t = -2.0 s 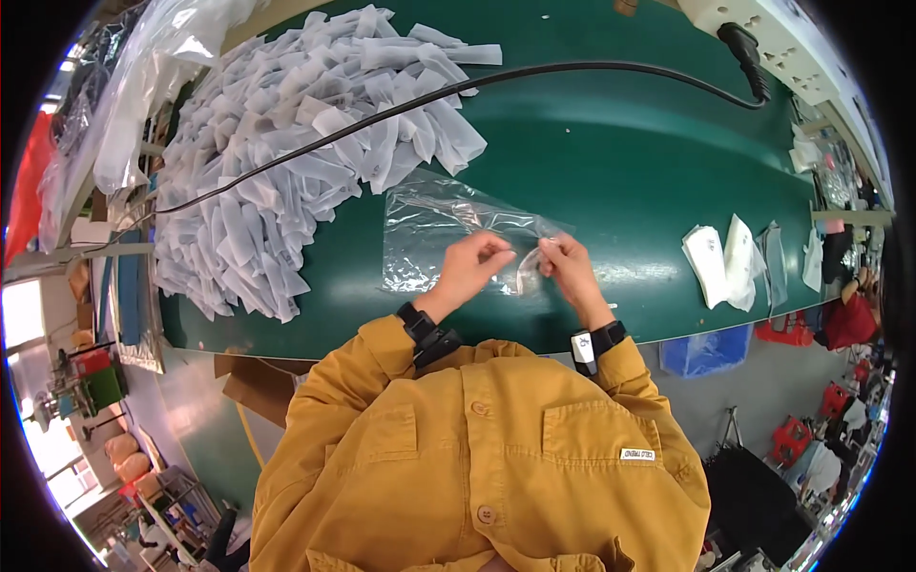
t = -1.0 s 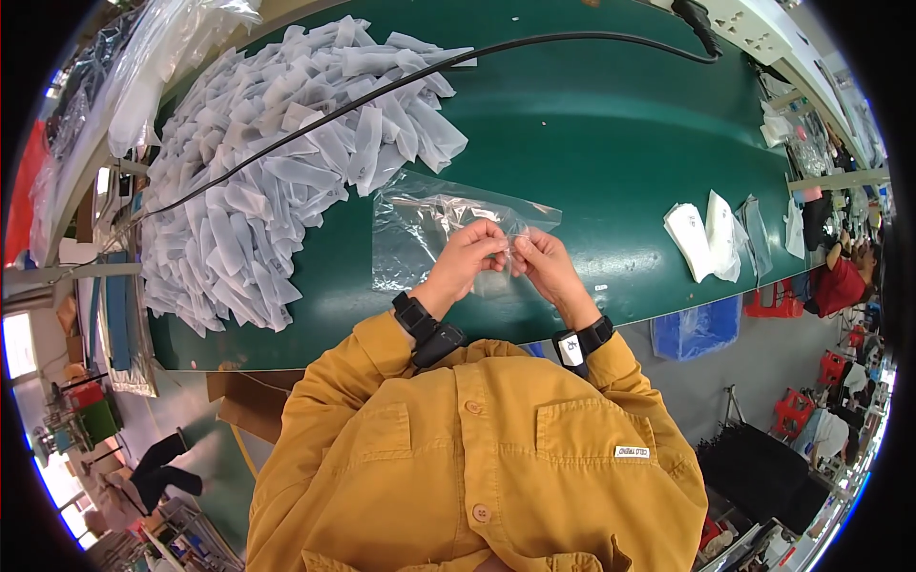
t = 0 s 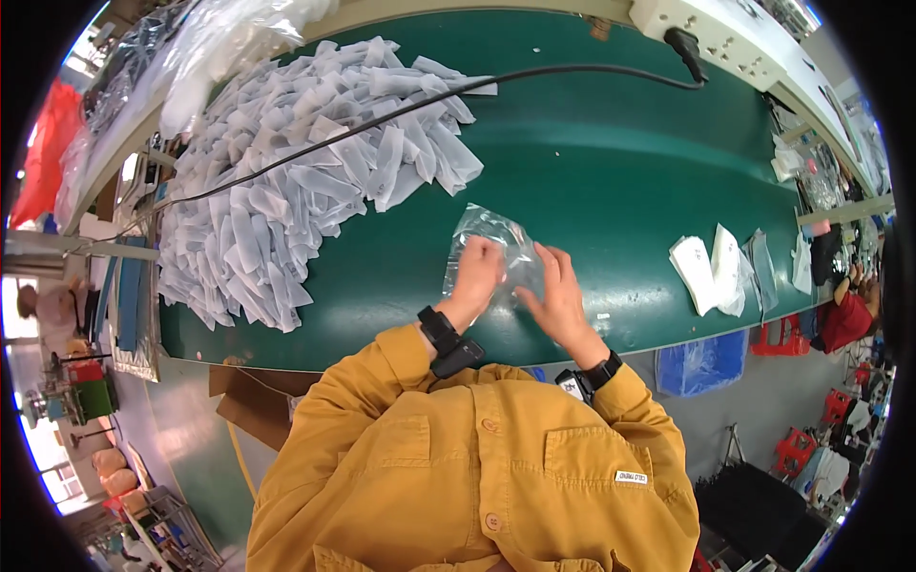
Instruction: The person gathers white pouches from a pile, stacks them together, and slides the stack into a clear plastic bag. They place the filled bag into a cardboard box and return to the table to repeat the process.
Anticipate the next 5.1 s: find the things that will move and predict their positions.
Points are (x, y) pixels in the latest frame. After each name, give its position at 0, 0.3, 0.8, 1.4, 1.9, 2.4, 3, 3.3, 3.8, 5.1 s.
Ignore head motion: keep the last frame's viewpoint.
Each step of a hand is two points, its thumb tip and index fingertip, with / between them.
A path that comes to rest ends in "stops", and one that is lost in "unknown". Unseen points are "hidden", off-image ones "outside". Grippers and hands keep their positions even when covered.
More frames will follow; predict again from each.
clear plastic bag: (497, 250) (536, 261) (533, 219) (568, 224) (587, 202) (595, 204) stops
stack of white pouches: hidden hidden hidden hidden hidden hidden hidden (394, 222) (421, 297) (428, 319)
left hand: (499, 248)/(495, 252) (507, 257)/(502, 253) (551, 259)/(559, 248) (562, 248)/(570, 241) (547, 242)/(554, 225) (464, 309)/(461, 293) (403, 289)/(397, 267) (392, 272)/(370, 235) (402, 318)/(395, 306) (411, 335)/(408, 322)
right hand: (539, 272)/(547, 255) (576, 251)/(565, 236) (531, 259)/(520, 235) (556, 214)/(560, 185) (561, 291)/(553, 263) (421, 164)/(395, 140) (427, 202)/(414, 190) (414, 235)/(407, 224) (435, 185)/(451, 179) (397, 258)/(388, 255)

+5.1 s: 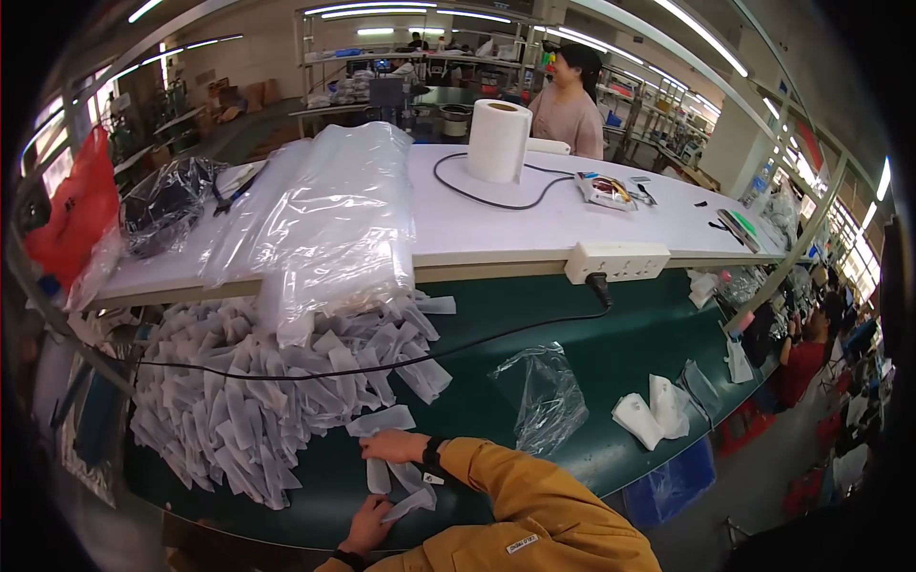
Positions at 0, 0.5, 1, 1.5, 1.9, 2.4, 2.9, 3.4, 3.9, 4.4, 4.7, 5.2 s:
stack of white pouches: (409, 505) (411, 517) (405, 521) (409, 519) (414, 518) (429, 516) (428, 505) (430, 506) (429, 499) (433, 493) (437, 494) (438, 486)
white pouch: (378, 473) (366, 426) (393, 506) (401, 511) (411, 509) hidden hidden hidden hidden hidden hidden hidden
white pouch: (406, 476) (406, 476) (406, 476) (406, 476) (395, 467) (398, 476) (413, 497) hidden hidden hidden hidden hidden
white pouch: (381, 420) (381, 420) (381, 420) (381, 420) (381, 420) (381, 420) (381, 420) (366, 421) (413, 461) hidden hidden hidden
white pouch: hidden (412, 379) (412, 379) (412, 379) (412, 379) (412, 379) (412, 379) (412, 379) (412, 379) (412, 379) (415, 380) (425, 462)
left hand: (395, 519)/(391, 508) (394, 534)/(394, 522) (390, 527)/(391, 518) (399, 534)/(398, 524) (399, 535)/(400, 519) (414, 536)/(417, 511) (414, 527)/(416, 503) (417, 525)/(410, 498) (414, 516)/(409, 489) (419, 516)/(419, 485) (423, 517)/(420, 482) (421, 500)/(425, 468)
right hand: (377, 454)/(368, 452) (397, 435)/(401, 431) (414, 503)/(412, 499) (419, 507)/(413, 498) (413, 480)/(401, 472) (423, 459)/(425, 459) (446, 479)/(441, 478) (368, 420)/(365, 411) (437, 448)/(432, 443) (437, 412)/(439, 407) (435, 403)/(436, 397) (457, 466)/(450, 464)

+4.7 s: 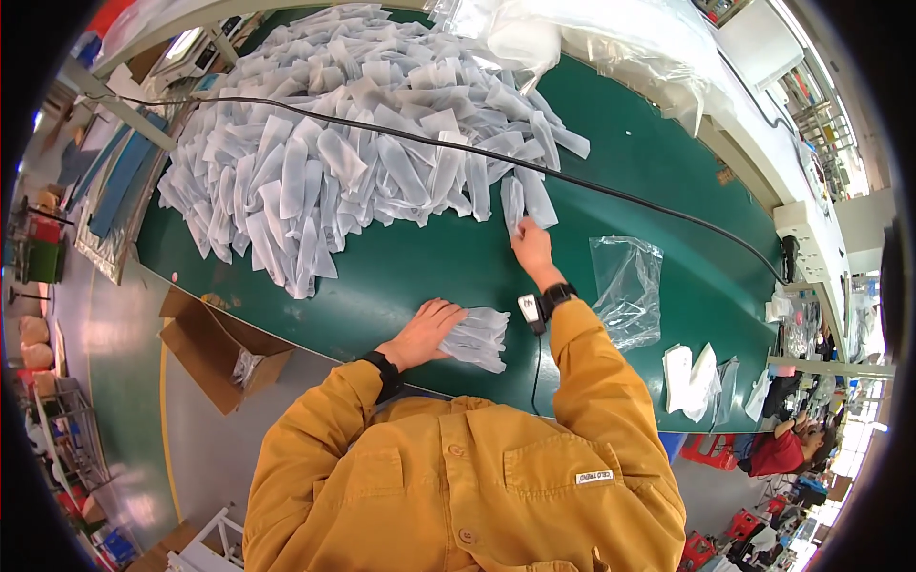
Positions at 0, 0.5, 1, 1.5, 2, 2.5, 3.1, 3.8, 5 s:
clear plastic bag: (627, 292) (627, 292) (627, 292) (627, 292) (622, 288) (602, 290) (600, 293) (605, 288) (633, 293)
stack of white pouches: (475, 337) (479, 329) (475, 316) (537, 356) (596, 317) (598, 280) (617, 272) (634, 270) (646, 277)
white pouch: (512, 204) (485, 299) hidden hidden hidden hidden hidden hidden hidden
left hand: (447, 355)/(466, 317) (457, 337)/(480, 305) (458, 338)/(476, 296) (509, 351)/(524, 314) (585, 329)/(599, 326) (628, 352)/(642, 350) (608, 355)/(612, 346) (579, 345)/(592, 328) (488, 337)/(493, 327)
right hand: (516, 237)/(519, 231) (507, 316)/(503, 311) (469, 338)/(478, 289) (538, 382)/(567, 348) (590, 344)/(616, 321) (602, 295)/(617, 282) (611, 291)/(633, 273) (624, 282)/(650, 273) (512, 157)/(519, 142)

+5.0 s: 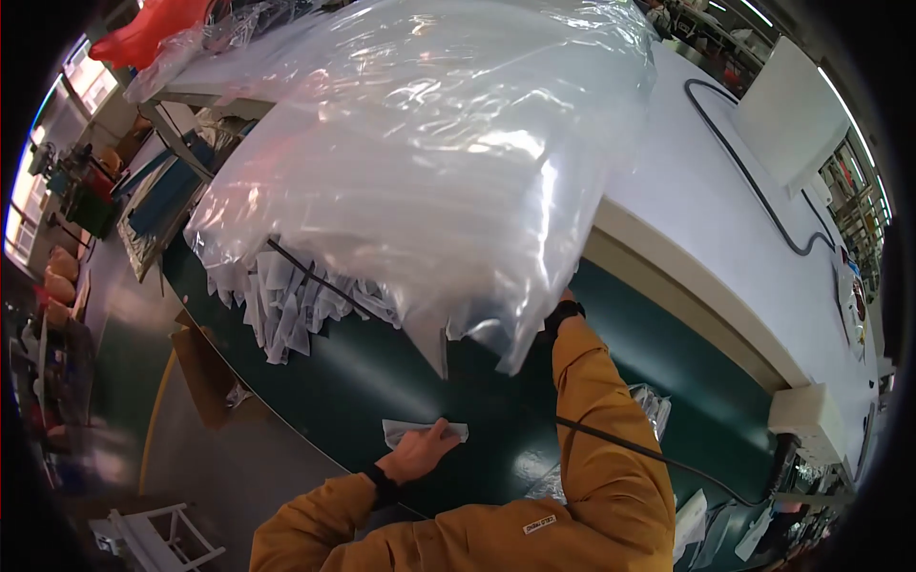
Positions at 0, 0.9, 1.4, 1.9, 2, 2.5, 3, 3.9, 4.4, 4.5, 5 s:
stack of white pouches: (425, 433) (437, 451) (413, 454) (416, 457) (422, 449) (436, 466) (440, 459) (447, 463) (455, 466) (453, 467) (464, 461)
white pouch: hidden (465, 387) (435, 416) (424, 425) (423, 437) hidden hidden hidden hidden hidden hidden
white pouch: hidden (461, 413) (461, 413) (461, 413) (461, 413) (472, 396) (427, 455) hidden hidden hidden hidden
white pouch: hidden (507, 361) (507, 361) (507, 361) (507, 361) (507, 361) (507, 361) (441, 451) hidden hidden hidden
white pouch: hidden hidden hidden hidden (450, 361) (450, 361) (450, 361) (450, 361) (470, 383) (466, 405) (464, 452)
left hand: (447, 446)/(456, 438) (407, 458)/(417, 444) (392, 454)/(401, 447) (395, 442)/(399, 436) (397, 441)/(402, 436) (399, 465)/(415, 455) (409, 459)/(428, 449) (423, 471)/(443, 452) (426, 478)/(450, 448) (427, 477)/(452, 446) (428, 471)/(459, 444)
right hand: (521, 265)/(535, 249) (508, 392)/(499, 394) (423, 465)/(429, 455) (451, 441)/(447, 429) (454, 445)/(446, 433) (506, 400)/(505, 378) (476, 449)/(467, 439) (469, 445)/(471, 440) (492, 398)/(500, 387) (493, 423)/(498, 409) (498, 456)/(495, 444)

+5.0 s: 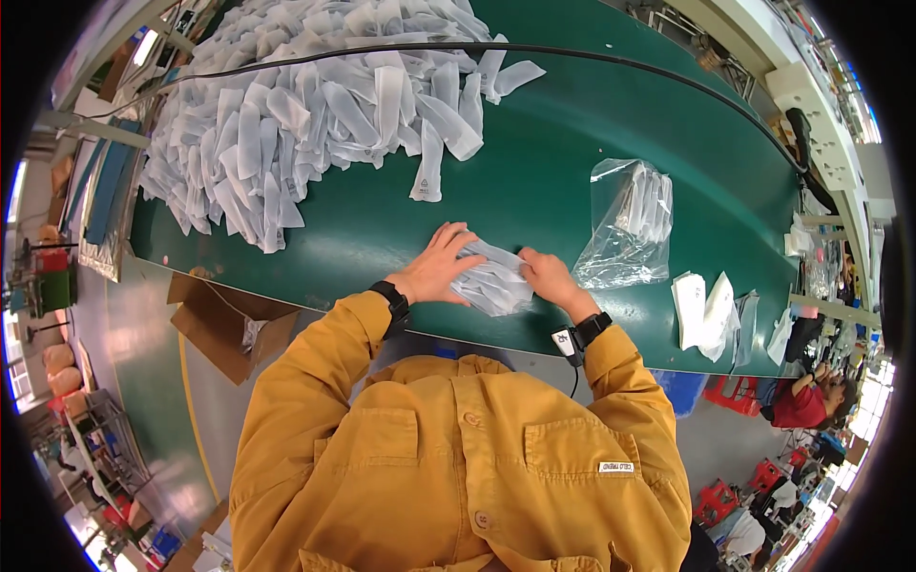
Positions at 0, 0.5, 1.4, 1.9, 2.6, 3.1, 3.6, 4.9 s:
clear plastic bag: (628, 225) (628, 225) (628, 225) (628, 225) (628, 225) (634, 220) (608, 209) (589, 206)
stack of white pouches: (494, 280) (494, 281) (489, 269) (478, 276) (532, 303) (617, 293) (589, 217) (577, 179)
left hand: (463, 303)/(484, 261) (465, 305)/(482, 264) (473, 290)/(481, 252) (461, 251)/(468, 243) (519, 267)/(528, 264) (583, 268)/(581, 265) (585, 271)/(582, 270) (500, 205)/(501, 188)
right hand: (525, 266)/(517, 255) (516, 256)/(518, 245) (475, 305)/(484, 248) (468, 301)/(474, 257) (514, 332)/(532, 290) (605, 307)/(613, 284) (575, 230)/(589, 215) (596, 261)/(602, 246)

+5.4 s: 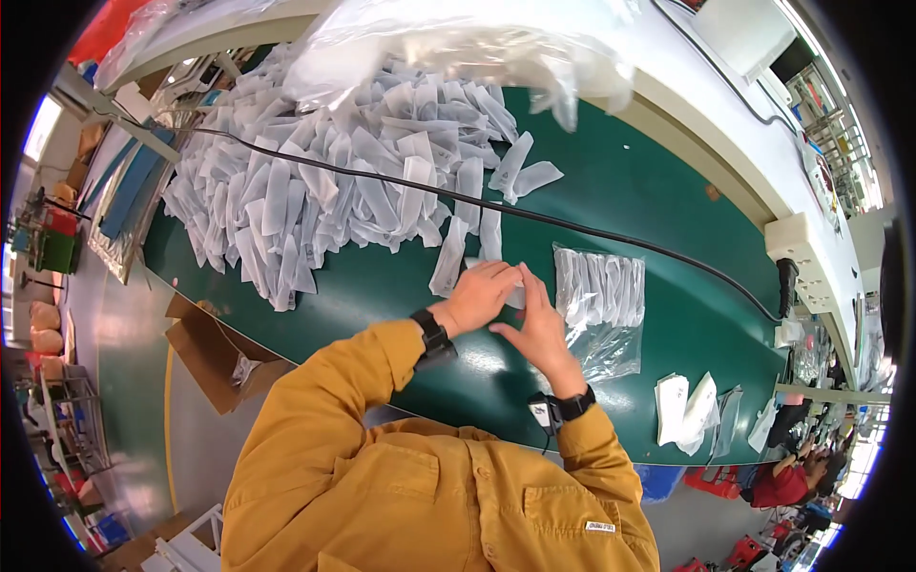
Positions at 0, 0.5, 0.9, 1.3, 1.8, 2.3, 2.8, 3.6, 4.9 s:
stack of white pouches: (507, 287) (465, 312) (458, 353) (451, 332) (463, 346) (461, 329) (461, 332) (461, 351) (466, 354)
white pouch: (449, 257) (449, 257) (442, 265) (448, 316) hidden hidden hidden hidden hidden
white pouch: (491, 233) (491, 233) (491, 233) (491, 233) (475, 274) (457, 307) (455, 310) hidden hidden
left hand: (505, 285)/(512, 278) (461, 328)/(462, 321) (435, 358)/(435, 347) (428, 338)/(433, 324) (435, 362)/(446, 336) (438, 349)/(444, 324) (438, 351)/(445, 326) (438, 363)/(453, 327) (439, 372)/(463, 338)
right hand: (511, 311)/(519, 277) (486, 271)/(480, 264) (471, 272)/(470, 260) (479, 302)/(469, 292) (503, 266)/(502, 257) (484, 319)/(482, 315) (474, 315)/(479, 304) (504, 206)/(489, 194) (528, 175)/(522, 167)

